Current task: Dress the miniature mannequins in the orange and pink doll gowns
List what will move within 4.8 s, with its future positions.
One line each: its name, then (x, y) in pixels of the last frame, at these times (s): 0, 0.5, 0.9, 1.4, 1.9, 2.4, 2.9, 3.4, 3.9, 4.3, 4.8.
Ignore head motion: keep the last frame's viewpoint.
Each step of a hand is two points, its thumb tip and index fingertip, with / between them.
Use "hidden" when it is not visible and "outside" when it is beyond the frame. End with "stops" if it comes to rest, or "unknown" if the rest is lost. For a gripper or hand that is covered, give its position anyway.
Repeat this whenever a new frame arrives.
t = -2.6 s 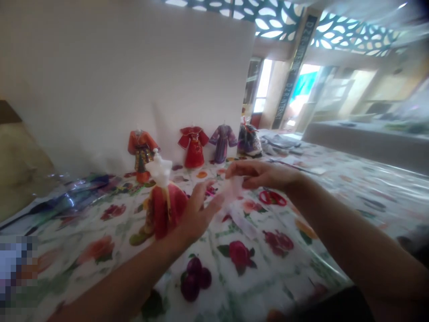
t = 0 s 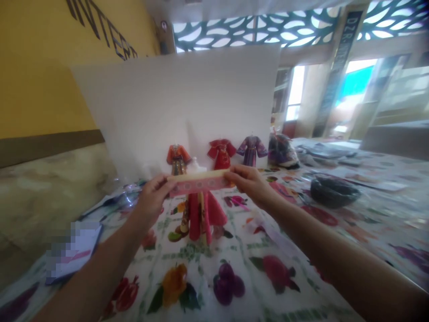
pink sash with cream trim: (199, 182) (196, 181) (198, 181) (196, 182) (197, 182) (197, 181) (194, 183) (190, 185) (194, 184) (196, 190) (182, 198)
white miniature mannequin with pink and cream skirt: (198, 202) (198, 202) (198, 202) (198, 202) (198, 202) (196, 199) (196, 199) (194, 201) (206, 208) (212, 218) (192, 227)
left hand: (178, 181)/(176, 184) (181, 177)/(180, 182) (187, 176)/(185, 182) (194, 177)/(194, 175) (198, 178)/(196, 174) (198, 179)/(196, 173) (192, 178)/(192, 176) (194, 183)/(185, 158) (197, 179)/(187, 158) (206, 189)/(196, 163) (191, 199)/(186, 175)
right hand: (224, 172)/(229, 183) (215, 174)/(221, 183) (208, 174)/(212, 183) (198, 175)/(201, 178) unknown

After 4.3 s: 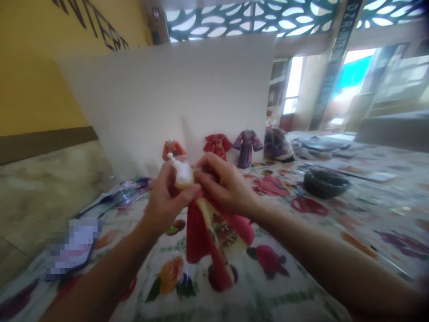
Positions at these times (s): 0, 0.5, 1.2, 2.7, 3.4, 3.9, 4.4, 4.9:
pink sash with cream trim: (188, 184) (175, 193) (173, 196) (183, 190) (186, 190) (184, 189) (186, 188) (188, 188)
white miniature mannequin with pink and cream skirt: (201, 211) (184, 220) (182, 223) (185, 214) stops
left hand: (197, 184)/(188, 158) (184, 193)/(179, 170) (178, 192)/(175, 176) (186, 187)/(179, 174) (188, 188)/(182, 175) (185, 187)/(181, 174) (188, 185)/(183, 173) (190, 185)/(183, 174)
right hand: (198, 172)/(198, 175) (186, 186)/(188, 189) (181, 188)/(183, 191) (189, 186)/(193, 191) (198, 184)/(193, 181) (190, 186)/(194, 182) (193, 183)/(196, 186) (192, 184)/(196, 188)

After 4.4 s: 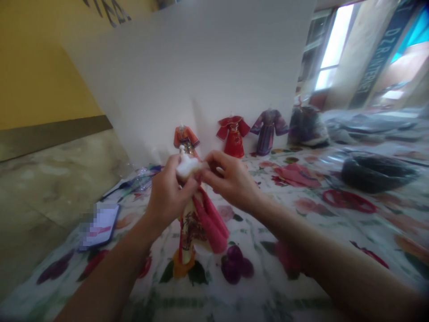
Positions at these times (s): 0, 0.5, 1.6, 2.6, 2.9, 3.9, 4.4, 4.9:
left hand: (198, 173)/(192, 160) (200, 173)/(192, 161) (199, 172)/(196, 160) (201, 173)/(198, 163) (201, 174)/(198, 163) stops
right hand: (203, 171)/(206, 174) (202, 172)/(207, 177) (206, 178)/(209, 181) (208, 173)/(212, 179) (209, 175)/(211, 181) (211, 176)/(211, 182) (216, 175)/(205, 182) (211, 178)/(202, 178)

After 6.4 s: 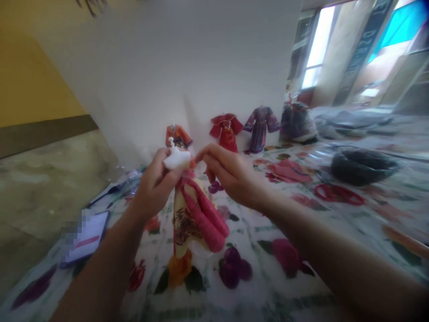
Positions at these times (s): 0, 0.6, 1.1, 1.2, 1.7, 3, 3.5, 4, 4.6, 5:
left hand: (184, 166)/(185, 154) (184, 168)/(187, 155) (182, 167)/(184, 155) (181, 167)/(183, 155) (182, 168)/(183, 156) (188, 172)/(186, 158) (191, 178)/(188, 160) (190, 172)/(186, 158) (187, 170)/(187, 158) (187, 170)/(187, 160)
right hand: (204, 158)/(198, 166) (190, 183)/(199, 177) (213, 157)/(201, 156) (212, 157)/(199, 153) (202, 158)/(196, 155) (195, 178)/(196, 181) (196, 176)/(195, 177) (196, 173)/(199, 177) (198, 178)/(203, 183) (198, 178)/(204, 184)

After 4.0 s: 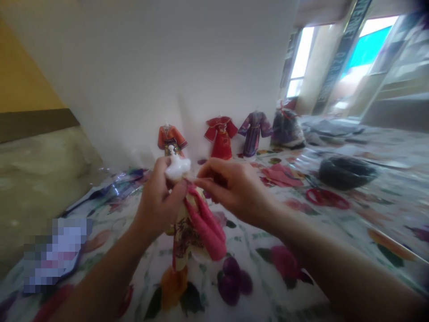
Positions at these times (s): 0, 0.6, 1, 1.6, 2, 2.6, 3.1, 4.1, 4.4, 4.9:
right hand: (197, 180)/(200, 184) (199, 185)/(204, 191) (199, 186)/(206, 193) (199, 189)/(203, 194) (199, 188)/(203, 193) (196, 188)/(198, 193) (203, 185)/(207, 192) (196, 185)/(198, 190) (198, 182)/(199, 187) (198, 181)/(199, 186)

